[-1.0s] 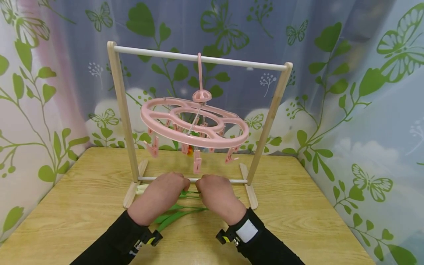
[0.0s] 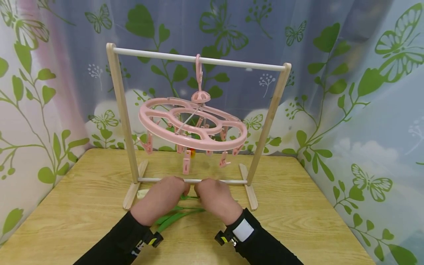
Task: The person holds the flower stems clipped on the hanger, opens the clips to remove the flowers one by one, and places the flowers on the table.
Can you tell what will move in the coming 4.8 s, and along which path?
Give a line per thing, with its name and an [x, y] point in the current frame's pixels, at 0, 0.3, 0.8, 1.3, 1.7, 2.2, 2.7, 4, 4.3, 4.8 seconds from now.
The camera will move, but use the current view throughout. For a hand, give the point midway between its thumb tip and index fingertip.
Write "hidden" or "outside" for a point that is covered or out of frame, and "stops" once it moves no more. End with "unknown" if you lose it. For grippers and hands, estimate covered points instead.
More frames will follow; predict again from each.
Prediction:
left hand: [185, 192] [185, 194] [185, 196] [183, 196] [183, 195] [183, 195] [184, 199] [205, 176] [208, 157] [202, 152]
right hand: [202, 193] [202, 194] [203, 195] [203, 197] [204, 198] [204, 199] [203, 201] [213, 174] [231, 151] [229, 149]

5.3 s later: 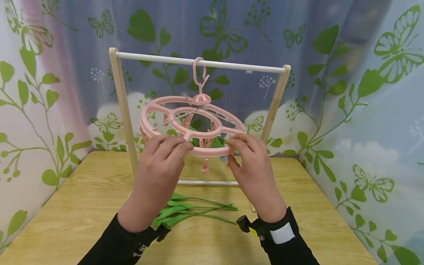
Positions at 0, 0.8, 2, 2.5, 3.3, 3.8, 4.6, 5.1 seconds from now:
pink round clip hanger: [193, 124] [194, 126] [187, 125] stops
left hand: [189, 146] [195, 150] [186, 150] [189, 154] [194, 156] [186, 151] [186, 150] [198, 157]
right hand: [227, 149] [218, 149] [222, 146] [220, 148] [210, 155] [220, 147] [227, 144] [215, 151]

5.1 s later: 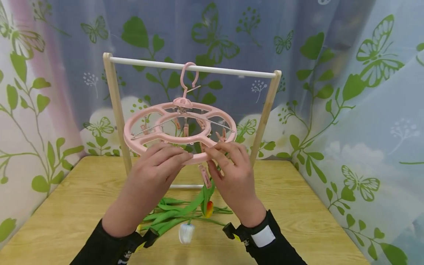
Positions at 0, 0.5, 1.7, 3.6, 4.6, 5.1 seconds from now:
pale blue tulip: [198, 196] [198, 196] [192, 182] [182, 194] [180, 198] [179, 199]
left hand: [190, 160] [192, 161] [192, 182] [182, 199] [173, 193] [174, 192]
right hand: [207, 154] [212, 150] [216, 150] [199, 185] [200, 200] [201, 199]

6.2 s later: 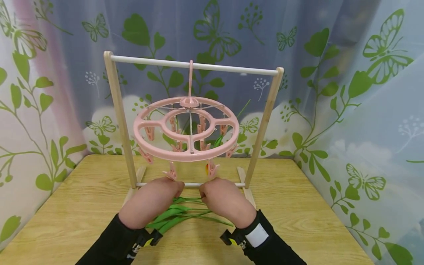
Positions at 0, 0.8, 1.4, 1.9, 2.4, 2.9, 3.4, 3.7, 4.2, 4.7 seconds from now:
pale blue tulip: [182, 199] [181, 201] [181, 201] [181, 202] [182, 202] [182, 203] [182, 204] [182, 205] [182, 208] [183, 209]
left hand: [178, 190] [178, 191] [176, 195] [179, 196] [178, 196] [179, 197] [177, 196] [179, 198] [178, 200] [178, 201]

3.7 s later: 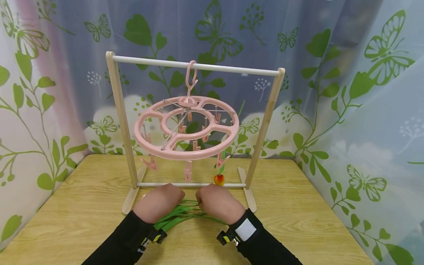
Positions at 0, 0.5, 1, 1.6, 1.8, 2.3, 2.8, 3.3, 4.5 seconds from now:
pale blue tulip: [183, 205] [183, 208] [183, 209] [183, 211] [184, 212] [185, 211] [184, 210] hidden [176, 210]
left hand: [179, 198] [178, 200] [179, 201] [181, 203] [180, 204] [181, 203] [180, 201] [193, 200] [181, 153]
right hand: [203, 200] [202, 202] [203, 204] [203, 203] [202, 205] [202, 205] [205, 206] [199, 203] [192, 159]

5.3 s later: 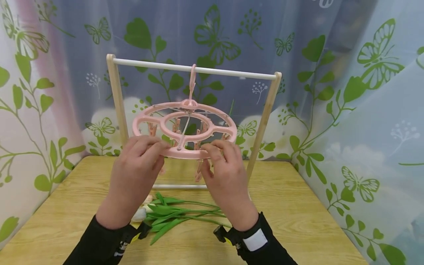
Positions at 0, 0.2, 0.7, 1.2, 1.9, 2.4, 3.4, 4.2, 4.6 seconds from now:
pink round clip hanger: [185, 128] [186, 128] [187, 129] [190, 130] [189, 130] [191, 130] [193, 130] [194, 132] [197, 132]
left hand: [168, 149] [176, 150] [175, 149] [185, 154] [173, 149] [184, 153] [178, 149] [187, 154] [170, 144]
right hand: [205, 152] [201, 154] [206, 153] [204, 155] [209, 152] [204, 155] [207, 153] [207, 155] [217, 151]

